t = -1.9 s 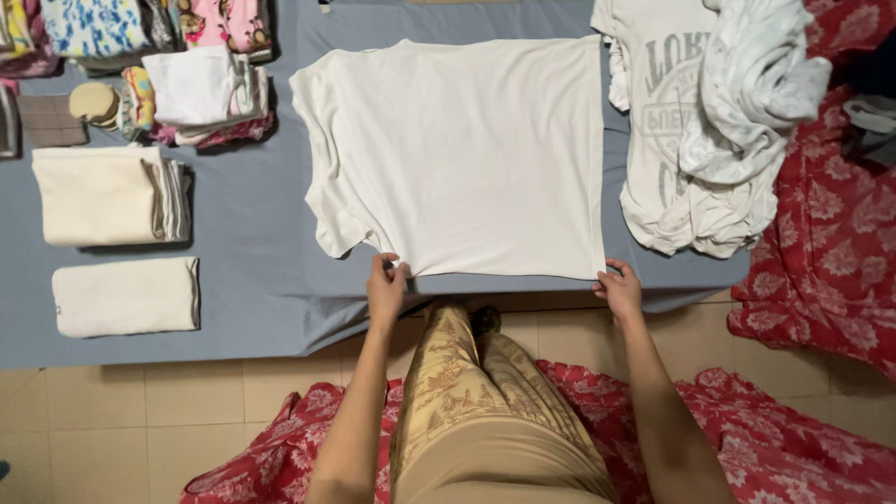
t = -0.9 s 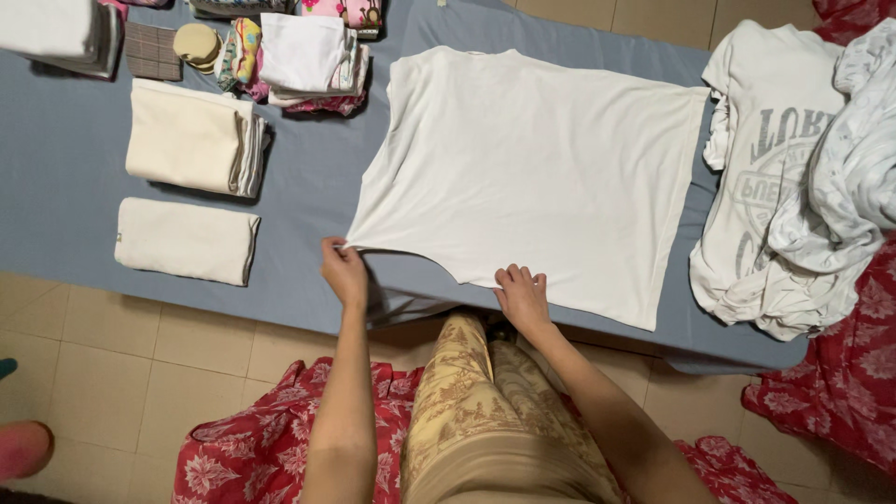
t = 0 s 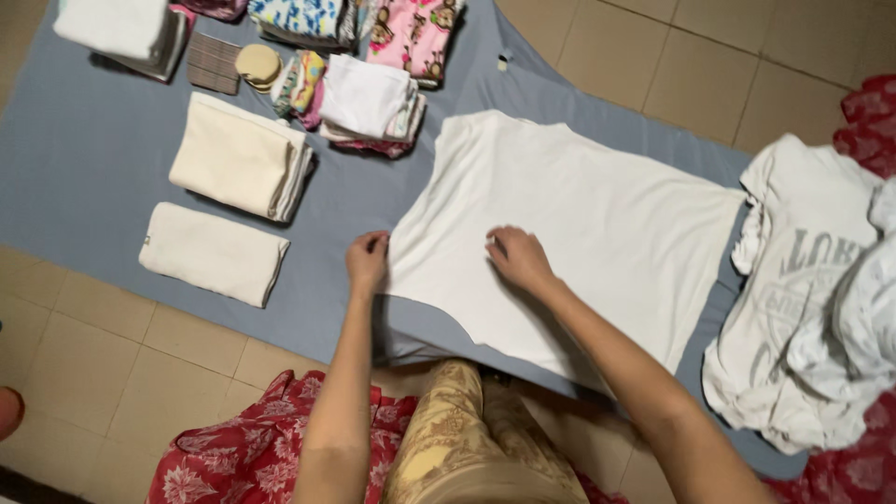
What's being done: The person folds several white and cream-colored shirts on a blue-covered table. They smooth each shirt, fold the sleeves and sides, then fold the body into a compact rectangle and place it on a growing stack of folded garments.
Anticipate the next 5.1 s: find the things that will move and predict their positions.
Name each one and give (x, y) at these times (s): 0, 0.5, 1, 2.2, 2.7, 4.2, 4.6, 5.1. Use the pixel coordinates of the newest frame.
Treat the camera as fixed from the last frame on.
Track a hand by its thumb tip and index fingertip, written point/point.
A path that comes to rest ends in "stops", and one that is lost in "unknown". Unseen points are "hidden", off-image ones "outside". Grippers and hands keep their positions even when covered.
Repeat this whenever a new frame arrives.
white sleeveless shirt: (557, 252) (547, 247) (540, 239) (551, 247) (553, 247) (550, 242) (544, 242) (559, 232)
left hand: (383, 238)/(383, 235) (387, 224)/(382, 224) (389, 217)/(382, 206) (426, 151)/(426, 130) (424, 152)/(424, 132) (513, 162)/(512, 140) (519, 169)/(511, 133) (536, 156)/(534, 134)
right hand: (489, 246)/(491, 239) (444, 128)/(448, 107) (458, 145)/(465, 144) (460, 164)/(477, 157) (461, 131)/(473, 158) (539, 142)/(540, 136) (549, 128)/(556, 136) (639, 150)/(642, 133)

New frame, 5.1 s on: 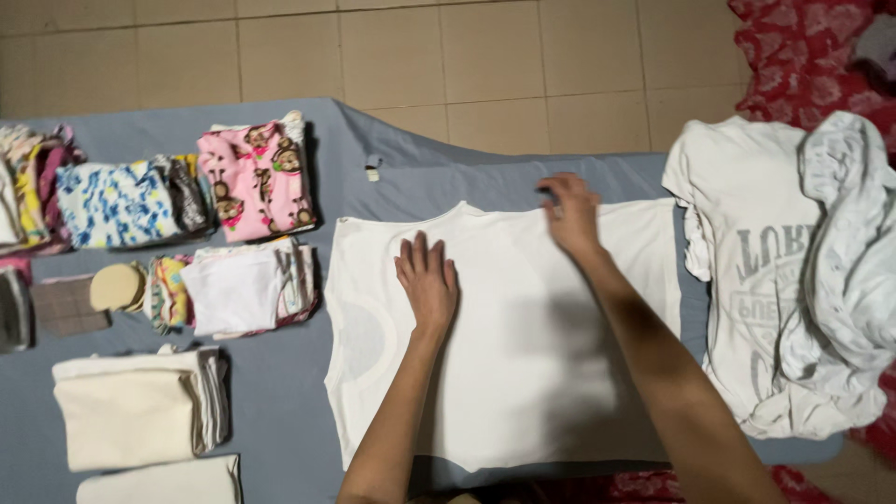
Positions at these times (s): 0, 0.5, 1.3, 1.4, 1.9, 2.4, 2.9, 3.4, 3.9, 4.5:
white sleeveless shirt: (507, 336) (520, 326) (521, 332) (521, 332) (521, 332) (516, 334) (519, 326) (514, 308) (510, 311) (499, 315)
left hand: (449, 261)/(436, 240) (479, 209)/(477, 203) (509, 307)/(507, 286) (537, 354)/(531, 330) (507, 454)/(500, 424) (481, 450)/(480, 439) (469, 429)/(459, 425) (458, 346)/(449, 351) (423, 412)/(415, 389) (326, 426)/(325, 416)
right hand: (548, 204)/(542, 188) (663, 205)/(670, 207) (590, 302)/(597, 278) (548, 358)/(549, 329) (619, 433)/(619, 405) (663, 439)/(660, 426) (683, 400)/(676, 396) (664, 364)/(656, 346) (651, 361)/(652, 337) (453, 384)/(446, 377)

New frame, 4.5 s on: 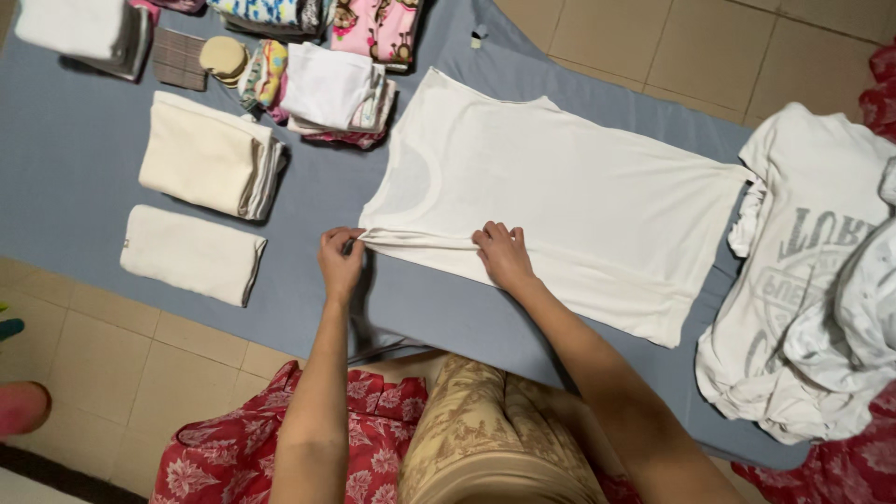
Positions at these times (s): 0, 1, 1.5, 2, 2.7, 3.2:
white sleeveless shirt: (546, 207) (552, 211) (551, 210) (559, 214) (561, 210) (556, 234)
left hand: (358, 240)/(360, 232) (483, 244)/(486, 234) (524, 238)/(521, 232) (570, 190)/(582, 171) (549, 133)/(552, 120) (513, 211)/(519, 202)
right hand: (479, 252)/(476, 244) (637, 289)/(637, 272) (682, 301)/(689, 297) (667, 225)/(677, 196) (729, 189)/(732, 181) (726, 278)/(726, 266)

